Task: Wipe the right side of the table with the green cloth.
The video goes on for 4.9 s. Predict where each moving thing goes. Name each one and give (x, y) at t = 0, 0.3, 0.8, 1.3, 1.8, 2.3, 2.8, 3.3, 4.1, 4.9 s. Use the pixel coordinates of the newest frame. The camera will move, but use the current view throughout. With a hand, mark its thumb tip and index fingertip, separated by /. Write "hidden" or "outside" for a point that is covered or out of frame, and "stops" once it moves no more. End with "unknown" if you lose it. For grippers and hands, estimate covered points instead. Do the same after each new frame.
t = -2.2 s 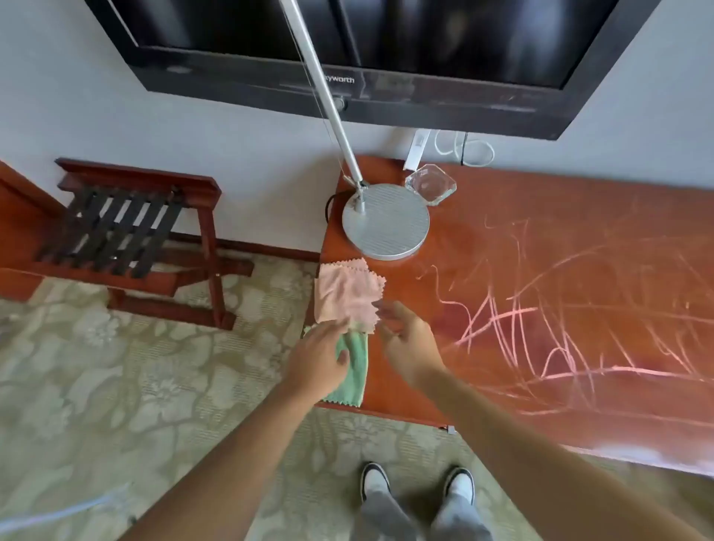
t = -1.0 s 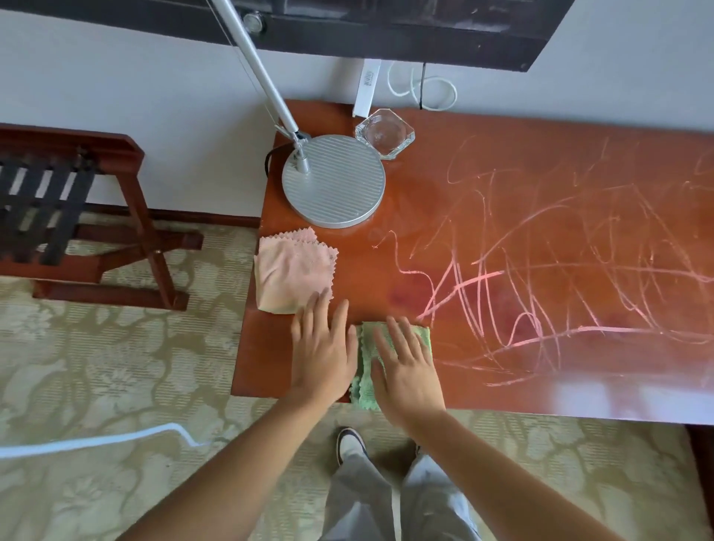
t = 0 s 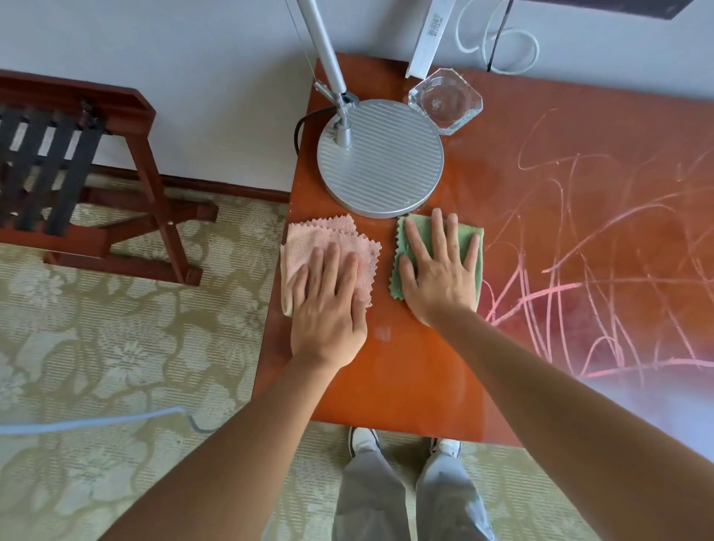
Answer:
green cloth: (437, 261) (414, 345) (421, 286) (471, 264) (487, 406) (497, 289) (488, 328) (487, 229) (464, 256) (477, 230)
left hand: (355, 291)/(346, 252) (355, 291)/(347, 254) (354, 290)/(347, 253) (357, 291)/(348, 255) (416, 314)/(411, 276) (421, 316)/(410, 281) stops
right hand: (406, 254)/(414, 220) (378, 341)/(386, 300) (389, 279)/(398, 241) (438, 255)/(448, 220) (452, 399)/(463, 356) (467, 278)/(481, 243) (453, 318)/(468, 280) (457, 221)/(470, 189) (431, 249)/(444, 212) (444, 223)/(453, 189)

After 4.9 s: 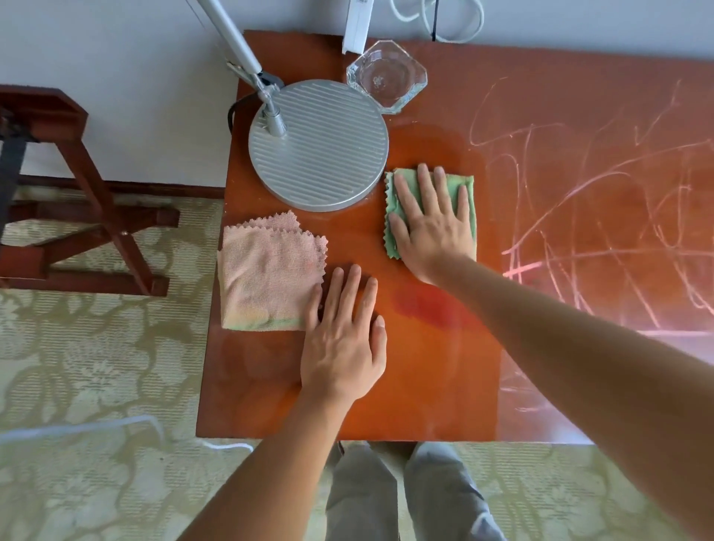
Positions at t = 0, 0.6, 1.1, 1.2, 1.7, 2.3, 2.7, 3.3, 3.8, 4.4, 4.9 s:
green cloth: (431, 215) (455, 243) (462, 143) (460, 147) (426, 157) (463, 111) (465, 106) (456, 74) (489, 151) (495, 78) (503, 202)
left hand: (376, 316)/(364, 278) (410, 260)/(397, 230) (414, 234)/(398, 205) stops
right hand: (393, 211)/(402, 172) (421, 243)/(421, 203) (430, 137)/(435, 101) (428, 139)/(434, 105) (394, 151)/(395, 118) (434, 103)/(441, 69) (435, 100)/(441, 67) (428, 69)/(424, 40) (457, 146)/(464, 113) (464, 74)/(476, 45) (470, 196)/(483, 161)

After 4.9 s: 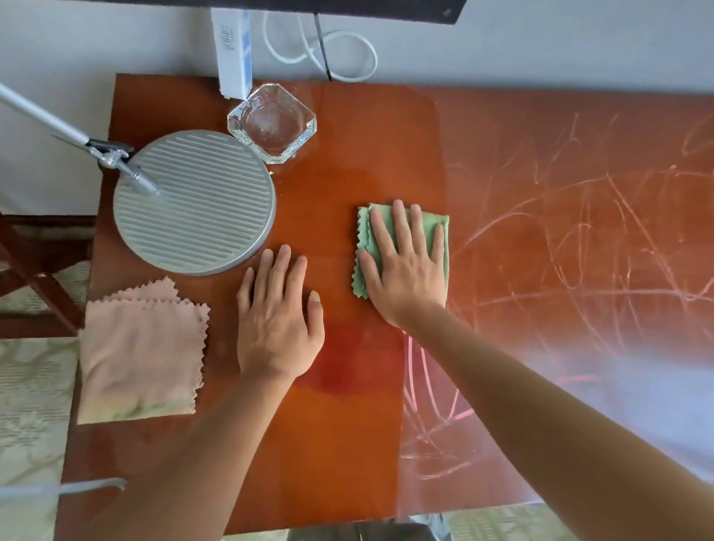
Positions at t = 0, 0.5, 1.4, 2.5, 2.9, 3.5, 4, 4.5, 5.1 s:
green cloth: (402, 252) (394, 183) (397, 320) (409, 350) (409, 353) (403, 430) (401, 450) (481, 447) (469, 390)
left hand: (309, 291)/(293, 257) (309, 290)/(293, 256) (309, 291)/(295, 255) (331, 292)/(296, 256) (322, 296)/(298, 257) (371, 350)/(362, 308) (373, 354)/(360, 308) stops
right hand: (365, 248)/(380, 209) (358, 178)/(374, 142) (358, 318)/(370, 272) (371, 344)/(384, 299) (372, 348)/(389, 302) (360, 423)/(379, 374) (358, 445)/(376, 393) (442, 435)/(459, 387) (433, 379)/(452, 335)

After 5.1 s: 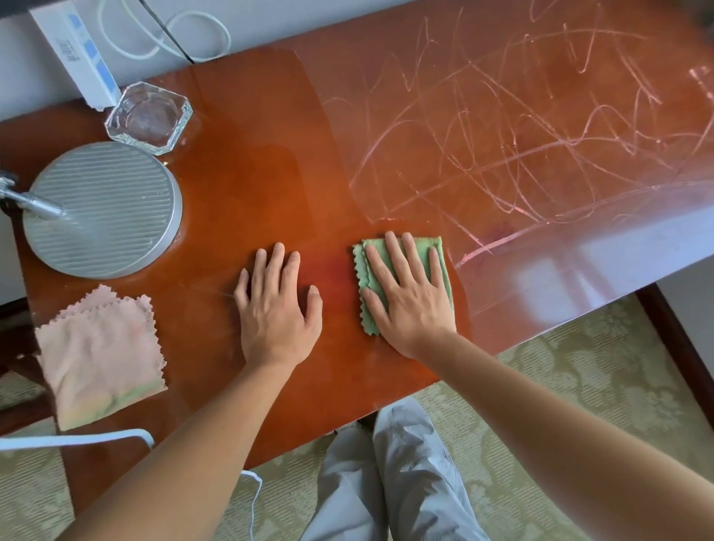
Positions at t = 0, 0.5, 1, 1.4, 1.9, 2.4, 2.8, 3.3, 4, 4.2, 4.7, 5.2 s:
green cloth: (403, 284) (402, 268) (379, 225) (393, 242) (353, 151) (365, 175) (335, 113) (352, 144) (305, 66) (349, 57) (388, 119) (347, 53)
left hand: (312, 284)/(290, 254) (311, 282)/(289, 254) (309, 285)/(290, 258) (324, 220)/(309, 192) (325, 209)/(309, 190) stops
right hand: (368, 286)/(374, 245) (368, 272)/(373, 233) (345, 230)/(348, 192) (357, 249)/(356, 209) (319, 154)/(320, 119) (332, 184)/(332, 147) (302, 118)/(305, 84) (319, 152)/(320, 118) (274, 71)/(271, 42) (318, 62)/(317, 31) (356, 124)/(356, 91) (315, 54)/(319, 23)

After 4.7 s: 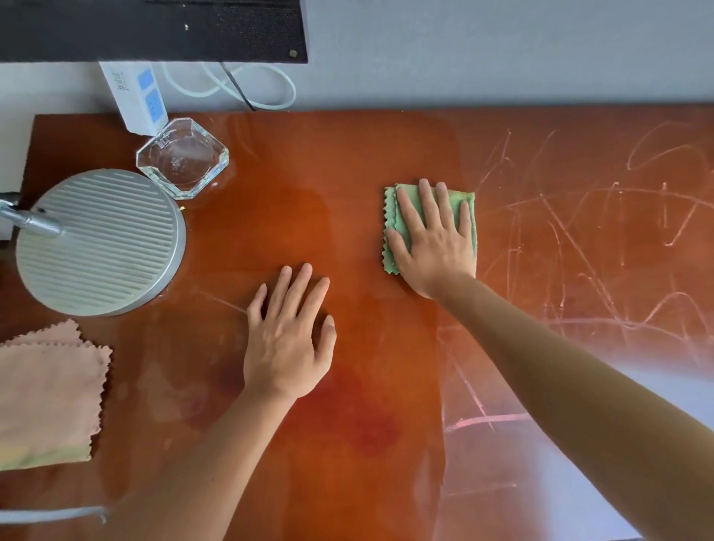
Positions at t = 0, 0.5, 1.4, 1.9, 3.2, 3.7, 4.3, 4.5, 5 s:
green cloth: (430, 231) (411, 142) (478, 177) (472, 181) (469, 273) (447, 398) (447, 503) (446, 498) (438, 488)
left hand: (326, 313)/(319, 279) (326, 314)/(320, 279) (326, 314)/(318, 279) (326, 314)/(318, 279) (328, 314)/(319, 277) (326, 315)/(318, 278) (394, 391)/(395, 351) stops
right hand: (392, 227)/(406, 189) (376, 136)/(393, 103) (443, 170)/(460, 136) (435, 174)/(450, 141) (432, 263)/(454, 227) (406, 392)/(422, 346) (404, 495)/(424, 439) (403, 490)/(420, 435) (392, 485)/(412, 430)

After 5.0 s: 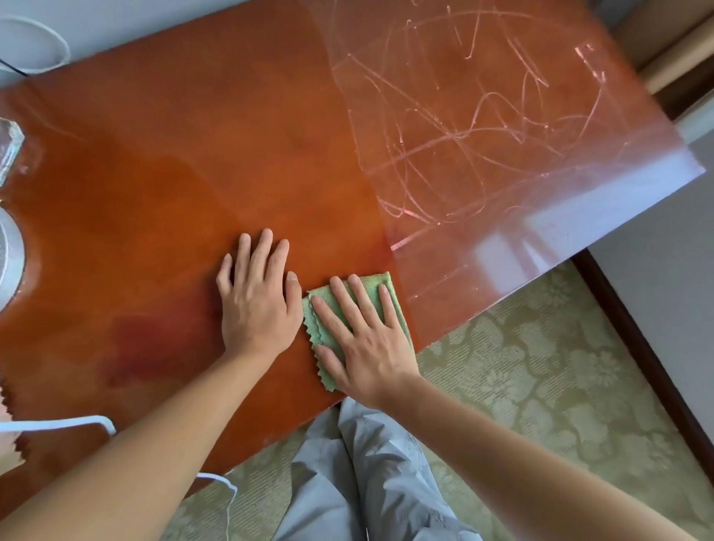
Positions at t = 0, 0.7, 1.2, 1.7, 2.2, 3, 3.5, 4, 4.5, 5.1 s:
green cloth: (358, 329) (411, 292) (432, 281) (426, 278) (418, 211) (410, 200) (400, 170) (389, 145) (386, 173) (344, 92)
left hand: (287, 273)/(277, 241) (288, 273)/(276, 243) (289, 272)/(277, 242) (290, 272)/(276, 243) (341, 218)/(323, 190) (340, 219)/(324, 193) (338, 220)/(322, 193) (341, 219)/(324, 192) (342, 221)/(324, 196) (318, 155)/(298, 135)
right hand: (320, 344)/(320, 297) (373, 290)/(387, 249) (398, 281)/(404, 241) (390, 280)/(399, 238) (383, 214)/(385, 176) (378, 208)/(375, 170) (368, 176)/(368, 138) (355, 149)/(354, 113) (352, 179)/(349, 141) (309, 94)/(312, 60)

